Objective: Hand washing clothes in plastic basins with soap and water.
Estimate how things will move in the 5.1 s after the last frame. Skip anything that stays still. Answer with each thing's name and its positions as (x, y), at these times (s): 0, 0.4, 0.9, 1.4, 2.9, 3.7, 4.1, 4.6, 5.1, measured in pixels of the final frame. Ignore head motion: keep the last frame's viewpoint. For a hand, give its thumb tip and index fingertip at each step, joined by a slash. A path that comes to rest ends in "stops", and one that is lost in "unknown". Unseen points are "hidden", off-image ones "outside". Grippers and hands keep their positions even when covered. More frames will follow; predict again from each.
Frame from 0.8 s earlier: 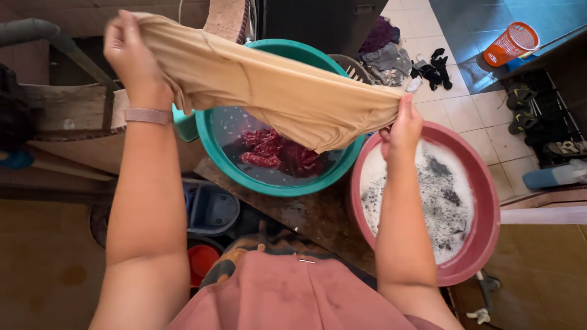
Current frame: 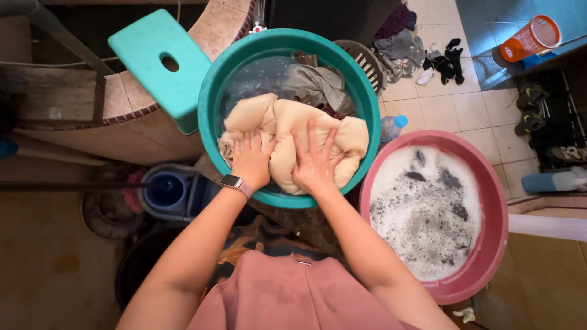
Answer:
beige garment: (293, 136) (286, 147) (287, 147) (303, 155) (309, 149) (305, 146) (313, 148) (323, 153) (323, 153)
grey-khaki garment: (316, 84) (316, 84) (316, 84) (316, 84) (316, 84) (316, 84) (316, 84) (316, 84) (309, 101)
left hand: (268, 164)/(277, 134) (273, 174)/(273, 154) (274, 160)/(279, 144) (282, 184)/(291, 169) (269, 165)/(281, 138) (278, 173)/(279, 147) (282, 182)/(288, 151) (281, 159)/(278, 126) (278, 156)/(272, 124)
right hand: (295, 166)/(291, 131) (284, 164)/(285, 140) (265, 161)/(258, 144) (289, 146)/(294, 127) (291, 169)/(295, 133) (290, 185)/(285, 142) (289, 173)/(290, 151) (279, 117)/(283, 85) (287, 150)/(291, 128)

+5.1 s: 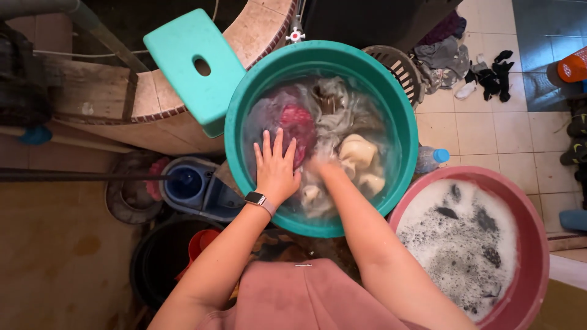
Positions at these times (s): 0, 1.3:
grey-khaki garment: (335, 115) (351, 122)
left hand: (296, 172)/(293, 138) (340, 188)/(349, 169)
right hand: (306, 159)/(312, 137) (423, 206)/(420, 202)

